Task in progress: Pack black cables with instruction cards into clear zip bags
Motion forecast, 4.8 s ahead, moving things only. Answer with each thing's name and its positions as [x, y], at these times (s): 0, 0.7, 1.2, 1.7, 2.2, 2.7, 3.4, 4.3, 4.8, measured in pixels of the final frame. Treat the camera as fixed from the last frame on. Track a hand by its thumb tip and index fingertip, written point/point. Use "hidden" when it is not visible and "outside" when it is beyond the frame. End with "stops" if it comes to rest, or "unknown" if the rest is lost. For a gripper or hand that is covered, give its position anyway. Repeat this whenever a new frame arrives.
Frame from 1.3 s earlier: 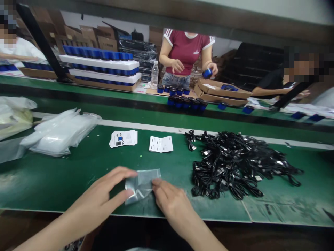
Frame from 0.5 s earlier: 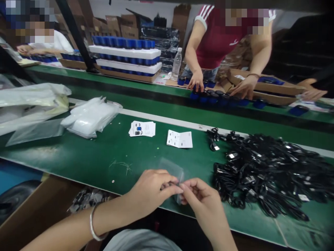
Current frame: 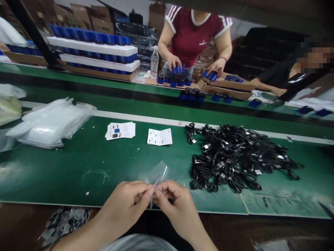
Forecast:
small clear zip bag: [158, 178] [149, 173] [150, 175] [148, 171] [137, 155] [136, 151] [152, 168] [142, 168] [140, 169]
folded instruction card: [160, 137] [160, 137] [158, 135] [163, 134] [142, 180] [152, 183] [153, 173] [143, 167] [140, 167]
coiled black cable: hidden hidden hidden hidden hidden hidden hidden [193, 127] [177, 149]
left hand: [153, 189]/[152, 206] [144, 183]/[142, 196] [145, 182]/[140, 194] [144, 177]/[142, 187] [130, 165]/[132, 173] [131, 162]/[132, 171] [153, 184]/[153, 190] [155, 179]/[152, 190] [152, 178]/[150, 188]
right hand: [155, 191]/[153, 197] [164, 174]/[162, 183] [147, 129]/[158, 132] [162, 134]/[163, 136] [141, 190]/[141, 193] [146, 191]/[145, 200] [159, 191]/[152, 198] [190, 131]/[192, 137] [177, 153]/[175, 160]

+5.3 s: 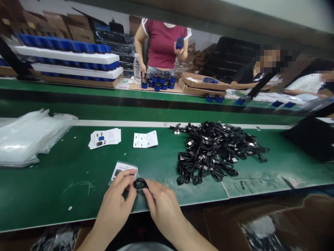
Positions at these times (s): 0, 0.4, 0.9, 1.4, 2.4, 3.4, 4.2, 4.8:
small clear zip bag: [123, 174] [128, 174] [133, 169] [137, 166] [149, 196] [144, 198] [144, 209] [144, 204]
folded instruction card: [123, 173] [128, 172] [132, 166] [137, 164] [147, 195] [143, 200] [144, 213] [144, 207]
coiled black cable: [141, 184] [146, 190] [144, 195] [149, 190] [152, 200] [142, 199] [144, 210] [144, 204]
left hand: [135, 183]/[138, 186] [137, 188]/[139, 195] [138, 185]/[140, 192] [137, 184]/[140, 193] [154, 206]/[153, 197] [137, 181]/[138, 188] [138, 185]/[141, 193] [141, 186]/[141, 193]
right hand: [146, 188]/[139, 181] [148, 190]/[143, 179] [145, 203]/[139, 186] [153, 190]/[146, 183] [151, 190]/[156, 198] [159, 185]/[158, 194] [148, 189]/[148, 199] [149, 187]/[147, 194]

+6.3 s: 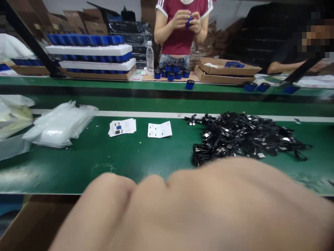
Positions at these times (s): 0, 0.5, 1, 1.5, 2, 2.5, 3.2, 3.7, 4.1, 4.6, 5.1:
bunch of instruction cards: [122, 127] [122, 127] [122, 127] [122, 128] [124, 127] [122, 127] [121, 126] [132, 145] [139, 168] [146, 168] [131, 177]

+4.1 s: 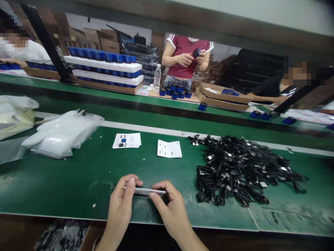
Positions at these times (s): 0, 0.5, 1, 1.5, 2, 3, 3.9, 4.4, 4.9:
bunch of instruction cards: [145, 190] [152, 191] [139, 201] [152, 210] [152, 215] [150, 229] outside [163, 224] [165, 222]
left hand: [133, 178]/[137, 179] [137, 182]/[141, 175] [135, 178]/[134, 166] [148, 219]/[165, 185] [158, 221]/[162, 196] [160, 222]/[165, 213] outside [157, 222]/[153, 227] unknown
right hand: [152, 192]/[152, 190] [158, 188]/[161, 195] [163, 204]/[155, 194] [163, 213]/[159, 219] [158, 218]/[156, 224] [167, 218]/[155, 235] [168, 250]/outside [172, 224]/[161, 221] [170, 219]/[161, 223]

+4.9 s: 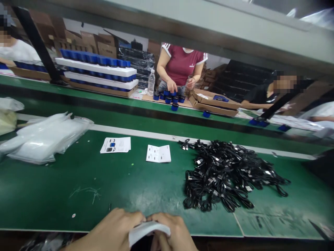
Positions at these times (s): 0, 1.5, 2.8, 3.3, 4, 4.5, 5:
bunch of instruction cards: [149, 231] [161, 154] [165, 151] stops
clear pack of zip bags: hidden hidden [35, 130] [45, 126] [26, 101] [143, 198] [140, 201]
right hand: [153, 227]/[144, 232] [166, 151]/[165, 149] unknown

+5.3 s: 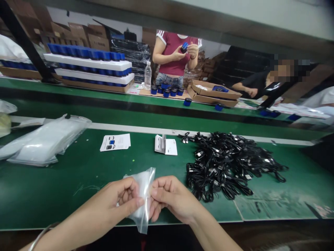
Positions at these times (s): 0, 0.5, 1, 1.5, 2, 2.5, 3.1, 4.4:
clear pack of zip bags: [139, 198] [140, 198] [154, 201] [154, 206] [161, 207] [161, 196] [159, 194] [153, 188]
left hand: [144, 196]/[136, 205] [147, 201]/[133, 209] [153, 191]/[140, 207] [148, 191]/[141, 209] [162, 196]/[165, 219] [153, 184]/[146, 199] [153, 214]/[155, 170] [138, 192]/[142, 171]
right hand: [150, 190]/[148, 202] [147, 189]/[148, 196] [150, 190]/[152, 198] [147, 197]/[152, 200] [156, 188]/[164, 208] [173, 176]/[178, 197] [170, 175]/[173, 185] [169, 186]/[171, 189]

